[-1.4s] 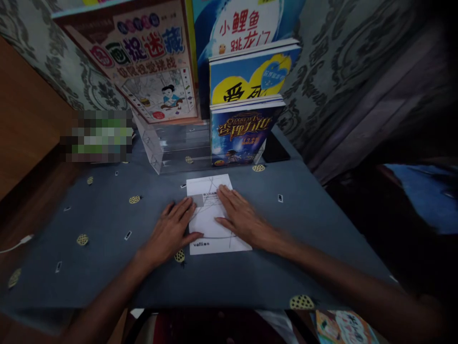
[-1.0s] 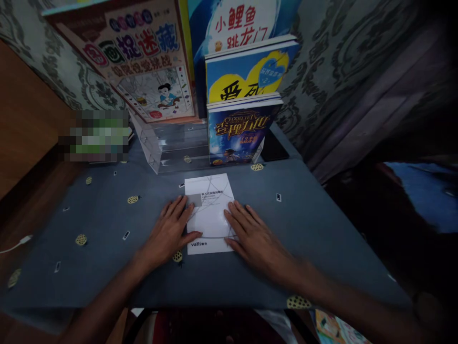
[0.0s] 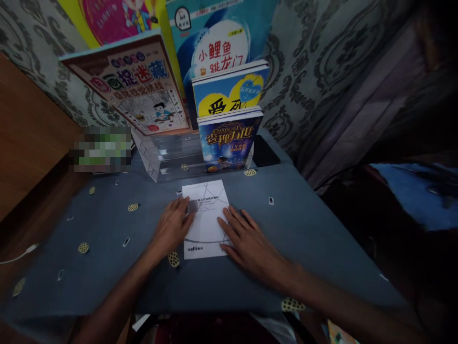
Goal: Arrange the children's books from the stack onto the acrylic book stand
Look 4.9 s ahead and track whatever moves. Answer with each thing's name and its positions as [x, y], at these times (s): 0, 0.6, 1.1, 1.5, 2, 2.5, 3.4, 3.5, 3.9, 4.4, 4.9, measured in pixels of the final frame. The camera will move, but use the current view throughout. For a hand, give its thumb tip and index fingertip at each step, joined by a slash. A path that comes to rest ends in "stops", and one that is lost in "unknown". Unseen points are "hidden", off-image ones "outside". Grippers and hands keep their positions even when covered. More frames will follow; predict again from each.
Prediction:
white booklet with grey lines: [206, 218] [208, 215] [200, 201] [181, 186] [186, 189] [176, 184] [124, 86] [128, 90] [140, 100] [143, 96] [143, 94]
left hand: [192, 211]/[191, 198] [193, 210]/[196, 206] [180, 204]/[188, 195] [163, 190]/[166, 187] [173, 194]/[174, 195] [155, 182]/[158, 175] [105, 96]/[103, 88] [108, 97]/[107, 91] [127, 109]/[126, 99] [128, 109]/[113, 93] [128, 107]/[124, 105]
right hand: [222, 242]/[214, 219] [227, 237]/[215, 221] [223, 193]/[217, 191] [201, 185]/[201, 189] [209, 196]/[202, 195] [199, 190]/[193, 190] [157, 104]/[143, 92] [158, 107]/[144, 93] [154, 97]/[143, 79] [157, 79]/[144, 50] [163, 75]/[147, 52]

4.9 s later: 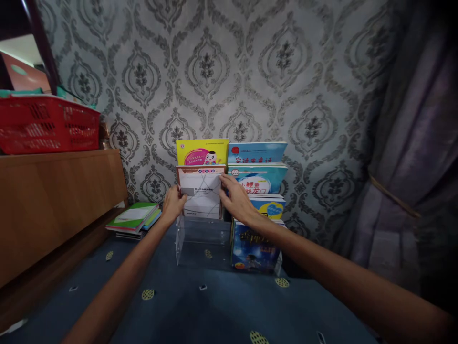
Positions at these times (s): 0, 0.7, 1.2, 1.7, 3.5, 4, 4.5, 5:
right hand: [220, 190]/[213, 177] [224, 187]/[215, 174] [223, 212]/[209, 200] [216, 218]/[208, 206] [218, 245]/[209, 234] [222, 258]/[212, 247] [212, 236]/[204, 226] [211, 233]/[204, 221]

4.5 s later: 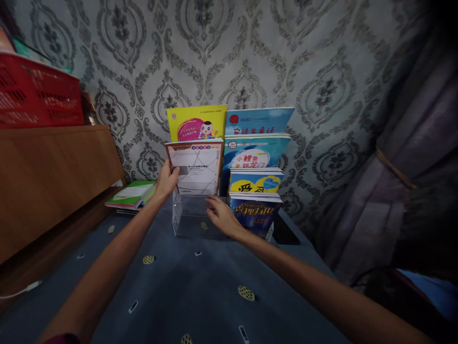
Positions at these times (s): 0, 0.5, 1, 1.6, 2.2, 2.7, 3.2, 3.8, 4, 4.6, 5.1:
green children's picture book: [130, 193] [130, 193] [130, 193] [130, 193] [130, 193] [130, 193] [130, 194] [131, 236] [141, 267] [148, 290] [230, 330]
left hand: [179, 167]/[177, 161] [177, 168]/[174, 164] [178, 170]/[177, 165] [178, 174]/[178, 165] [168, 192]/[170, 178] [141, 212]/[137, 197] [127, 210]/[135, 204] [142, 261]/[147, 258] [162, 288]/[157, 283] [150, 270]/[145, 251] [209, 295]/[206, 265]
right hand: [208, 211]/[201, 201] [208, 208]/[200, 197] [207, 194]/[203, 177] [208, 201]/[201, 184] [208, 214]/[199, 203] [224, 268]/[216, 261] [224, 268]/[217, 263] [223, 269]/[216, 266] [223, 270]/[216, 268] [222, 271]/[212, 267] [207, 291]/[198, 267]

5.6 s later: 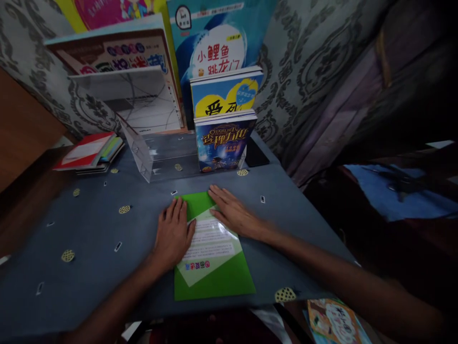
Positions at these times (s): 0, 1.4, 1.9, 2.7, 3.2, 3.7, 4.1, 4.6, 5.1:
green children's picture book: [208, 243] [209, 243] [209, 244] [211, 245] [209, 249] [211, 265] [207, 272] [193, 197] [202, 228]
left hand: [193, 218]/[187, 202] [221, 213]/[227, 200] [205, 223]/[215, 210] [190, 230]/[191, 208] [192, 234]/[192, 211] [192, 252]/[194, 226] [162, 266]/[178, 248] [162, 201]/[177, 198] [179, 211]/[179, 220]

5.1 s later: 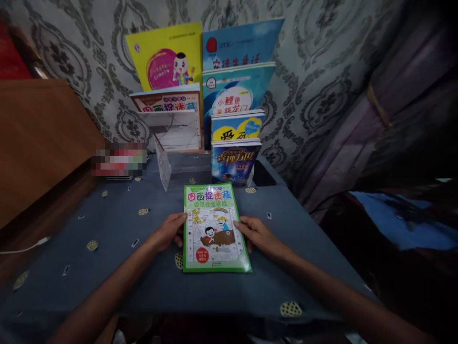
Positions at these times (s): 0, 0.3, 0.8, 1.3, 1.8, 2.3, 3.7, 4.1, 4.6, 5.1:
green children's picture book: [214, 226] [213, 232] [214, 234] [212, 231] [212, 230] [214, 229] [210, 225] [207, 224] [206, 194] [212, 237]
left hand: [194, 213]/[192, 224] [189, 216]/[183, 221] [194, 208]/[195, 201] [210, 214]/[216, 206] [238, 275]/[252, 268] [224, 251]/[232, 248] [190, 211]/[191, 207] [187, 206]/[189, 201] [179, 189]/[184, 189] [187, 238]/[197, 238]
right hand: [228, 222]/[238, 232] [230, 222]/[241, 231] [214, 206]/[207, 198] [227, 204]/[217, 194] [223, 207]/[217, 197] [232, 245]/[224, 222] [224, 213]/[223, 202] [223, 212]/[217, 211] [232, 195]/[218, 191] [236, 238]/[221, 236]

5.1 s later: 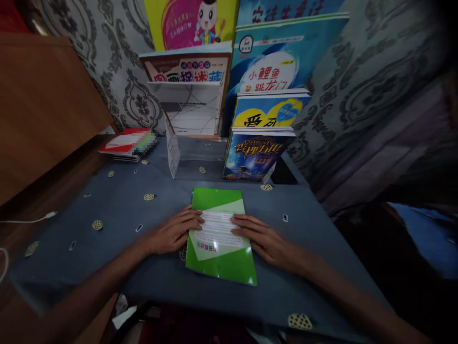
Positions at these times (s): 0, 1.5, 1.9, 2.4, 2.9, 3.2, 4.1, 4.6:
green children's picture book: [220, 233] [219, 228] [219, 229] [218, 229] [222, 230] [221, 228] [216, 214] [192, 221]
left hand: [193, 232]/[204, 233] [190, 232]/[203, 232] [189, 232]/[202, 233] [188, 233]/[203, 233] [193, 225]/[203, 224] [192, 222]/[201, 220] [189, 190]/[195, 187] [188, 190]/[190, 187]
right hand: [246, 238]/[230, 234] [260, 274]/[242, 251] [227, 312]/[204, 297] [235, 306]/[215, 283] [255, 277]/[242, 248] [252, 237]/[237, 222] [247, 210]/[247, 221] [218, 229]/[219, 234]

